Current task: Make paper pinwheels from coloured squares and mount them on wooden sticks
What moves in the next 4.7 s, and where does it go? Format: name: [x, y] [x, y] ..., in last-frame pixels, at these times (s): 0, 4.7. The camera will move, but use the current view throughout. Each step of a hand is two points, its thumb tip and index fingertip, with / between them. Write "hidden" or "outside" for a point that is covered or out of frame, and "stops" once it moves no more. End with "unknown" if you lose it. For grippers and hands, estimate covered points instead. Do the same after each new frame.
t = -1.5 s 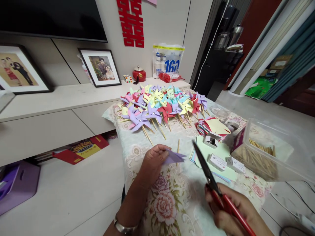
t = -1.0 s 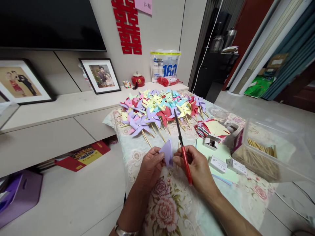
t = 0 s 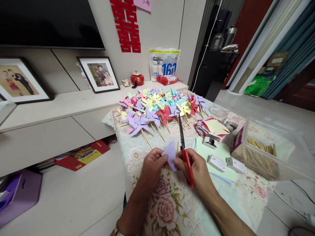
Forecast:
purple paper square: [170, 155] [160, 158]
left hand: [169, 155]/[165, 157] [157, 157]/[156, 155]

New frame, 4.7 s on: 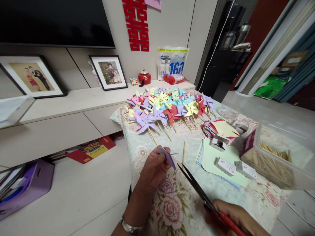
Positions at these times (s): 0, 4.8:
purple paper square: [167, 157] [154, 147]
left hand: [165, 156]/[164, 153] [154, 146]/[150, 148]

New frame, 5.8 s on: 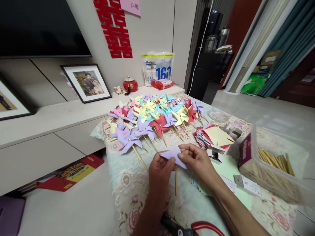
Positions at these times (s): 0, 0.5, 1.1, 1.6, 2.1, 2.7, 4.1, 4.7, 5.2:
purple paper square: [174, 156] [175, 159] [170, 159] [171, 158] [174, 160] [177, 154] [181, 146] [178, 148] [183, 143]
left hand: [175, 157]/[170, 153] [175, 162]/[171, 149] [171, 157]/[166, 153] [170, 157]/[168, 156] [168, 156]/[165, 163] [177, 159]/[172, 150] [173, 157]/[164, 151] [175, 158]/[172, 160] [179, 161]/[174, 155]
right hand: [177, 154]/[179, 148] [178, 155]/[176, 152] [172, 166]/[172, 144] [177, 154]/[176, 160] [180, 154]/[181, 157] [186, 148]/[188, 151] [189, 146]/[188, 146] [186, 148]/[186, 147] [188, 149]/[185, 150]

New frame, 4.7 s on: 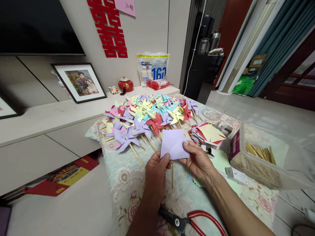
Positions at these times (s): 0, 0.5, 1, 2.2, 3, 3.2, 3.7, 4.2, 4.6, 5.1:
purple paper square: [174, 144] [178, 139] [162, 151] [172, 156] [167, 156] [167, 157] [172, 161] [174, 154] [167, 152] [167, 151]
left hand: [171, 153]/[169, 155] [175, 155]/[170, 151] [160, 149]/[159, 146] [161, 150]/[167, 149] [169, 155]/[162, 148] [170, 155]/[164, 149] [174, 159]/[170, 155] [155, 146]/[165, 144] [169, 153]/[167, 147] [165, 152]/[162, 147]
right hand: [182, 143]/[181, 143] [183, 144]/[180, 146] [178, 151]/[175, 144] [180, 151]/[180, 134] [177, 153]/[175, 138] [177, 152]/[175, 139] [180, 153]/[177, 138] [180, 149]/[180, 137] [173, 154]/[172, 142] [172, 157]/[171, 144]

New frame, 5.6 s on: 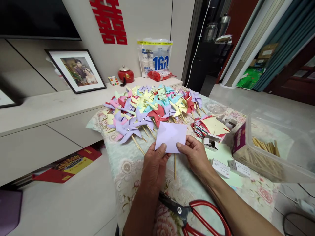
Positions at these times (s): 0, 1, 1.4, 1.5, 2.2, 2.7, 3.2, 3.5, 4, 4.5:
purple paper square: [171, 138] [160, 144] [162, 142] [163, 143] [168, 146] [163, 144] [163, 144] [164, 143] [162, 145] [164, 142]
left hand: [167, 143]/[164, 136] [167, 145]/[163, 140] [169, 145]/[166, 140] [169, 145]/[166, 141] [173, 149]/[172, 147] [167, 145]/[164, 141] [167, 146]/[164, 145] [169, 146]/[166, 143] [165, 145]/[161, 141] [170, 146]/[165, 140]
right hand: [176, 144]/[177, 138] [173, 153]/[166, 153] [172, 156]/[168, 159] [172, 155]/[170, 159] [173, 150]/[176, 154] [175, 153]/[168, 153] [173, 156]/[166, 158] [173, 154]/[172, 158] [176, 156]/[165, 153] [172, 155]/[169, 159]

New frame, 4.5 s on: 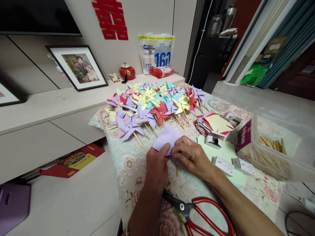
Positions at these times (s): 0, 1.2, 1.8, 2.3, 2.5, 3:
purple paper square: [167, 140] [171, 141] [170, 144] [178, 151] [178, 152] [178, 147]
left hand: [172, 143]/[168, 138] [175, 143]/[170, 141] [174, 144]/[168, 142] [180, 151]/[174, 146] [180, 152]/[174, 147] [181, 147]/[177, 141]
right hand: [175, 153]/[171, 156] [175, 149]/[178, 153] [186, 139]/[187, 142] [183, 148]/[180, 130] [181, 154]/[179, 130] [181, 150]/[182, 127]

